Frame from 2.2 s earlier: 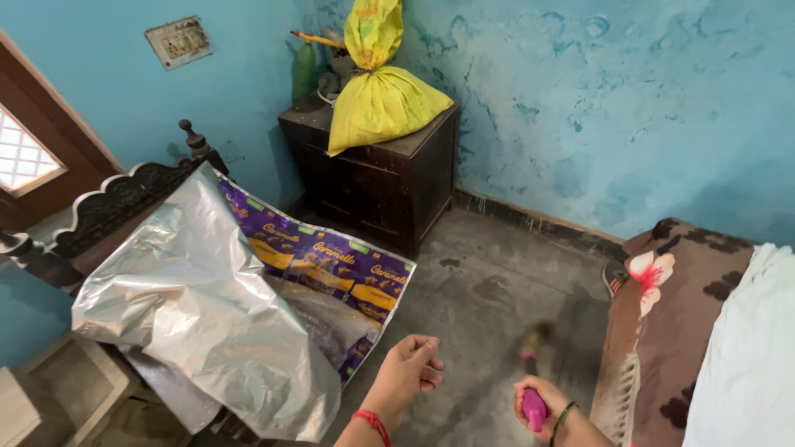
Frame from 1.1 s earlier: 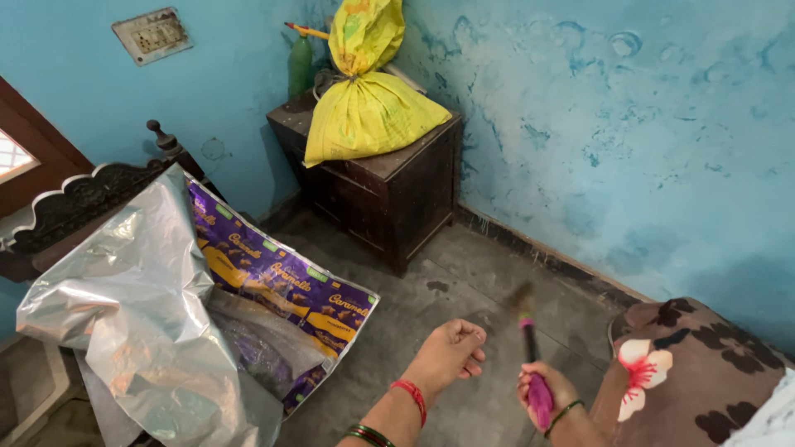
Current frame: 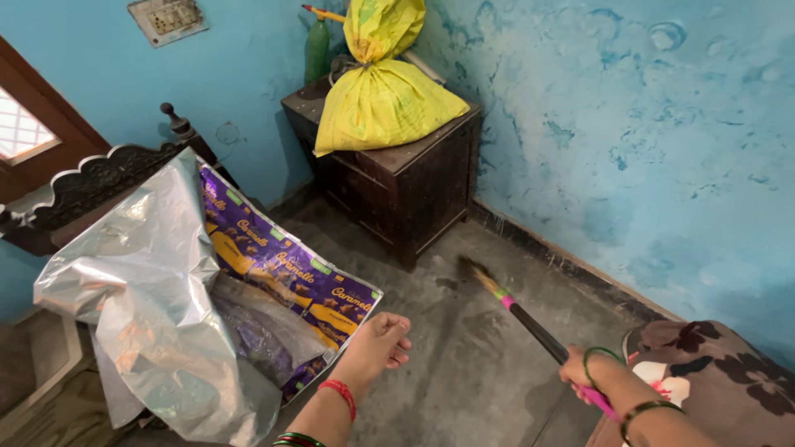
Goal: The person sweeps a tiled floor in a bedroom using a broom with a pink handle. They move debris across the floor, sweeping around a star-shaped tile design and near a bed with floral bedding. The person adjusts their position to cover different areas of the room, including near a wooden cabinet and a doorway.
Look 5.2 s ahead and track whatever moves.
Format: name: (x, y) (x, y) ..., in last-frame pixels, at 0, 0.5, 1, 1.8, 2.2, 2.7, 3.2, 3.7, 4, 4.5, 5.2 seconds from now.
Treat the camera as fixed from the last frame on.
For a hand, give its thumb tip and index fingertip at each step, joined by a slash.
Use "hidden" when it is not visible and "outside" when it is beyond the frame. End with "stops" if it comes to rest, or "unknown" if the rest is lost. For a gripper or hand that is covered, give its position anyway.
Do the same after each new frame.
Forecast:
grass broom with pink handle: (534, 327) (493, 350) (458, 371) (540, 423) outside outside outside outside outside outside outside
left hand: (404, 323)/(408, 327) (366, 324)/(370, 330) (341, 337)/(349, 340) (281, 378)/(291, 384) (254, 429)/(268, 430) outside outside outside outside outside outside
right hand: (560, 378)/(562, 361) (565, 389)/(549, 368) (516, 420)/(502, 389) outside outside outside outside outside outside outside outside

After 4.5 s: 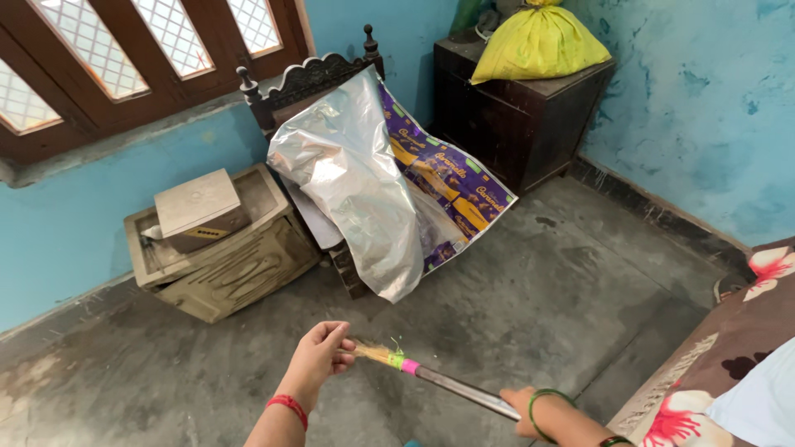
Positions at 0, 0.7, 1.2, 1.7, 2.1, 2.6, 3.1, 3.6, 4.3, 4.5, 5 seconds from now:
grass broom with pink handle: (450, 384) (433, 400) (500, 437) outside (456, 424) (392, 420) (381, 437) (410, 444) outside outside outside
left hand: (342, 326)/(348, 330) (300, 363)/(309, 364) (292, 420)/(306, 419) (287, 432)/(301, 431) (255, 442)/(271, 440) outside outside outside outside outside outside
right hand: (525, 426)/(505, 402) outside/(493, 429) outside outside outside outside/(432, 445) outside outside outside outside outside

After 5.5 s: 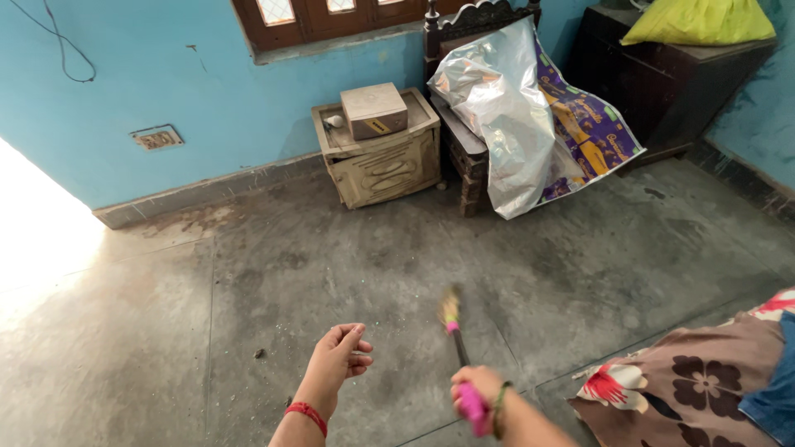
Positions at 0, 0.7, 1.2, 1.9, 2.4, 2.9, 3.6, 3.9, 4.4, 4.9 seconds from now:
grass broom with pink handle: (460, 349) (424, 351) (486, 349) (508, 340) (520, 282) (520, 316) (509, 328) (483, 299) (490, 332) (458, 328)
left hand: (357, 328)/(364, 331) (342, 326)/(351, 328) (354, 320)/(362, 325) (397, 300)/(401, 304) (396, 301)/(400, 305) (390, 297)/(393, 301) (383, 295)/(389, 300) (371, 302)/(378, 307) (360, 302)/(366, 306) (345, 308)/(352, 312)
right hand: (453, 376)/(457, 380) (426, 379)/(431, 383) (514, 377)/(518, 376) (576, 328)/(578, 314) (572, 282)/(568, 278) (576, 293)/(567, 279) (560, 306)/(552, 290) (528, 300)/(525, 288) (538, 311)/(531, 296) (511, 316)/(505, 297)

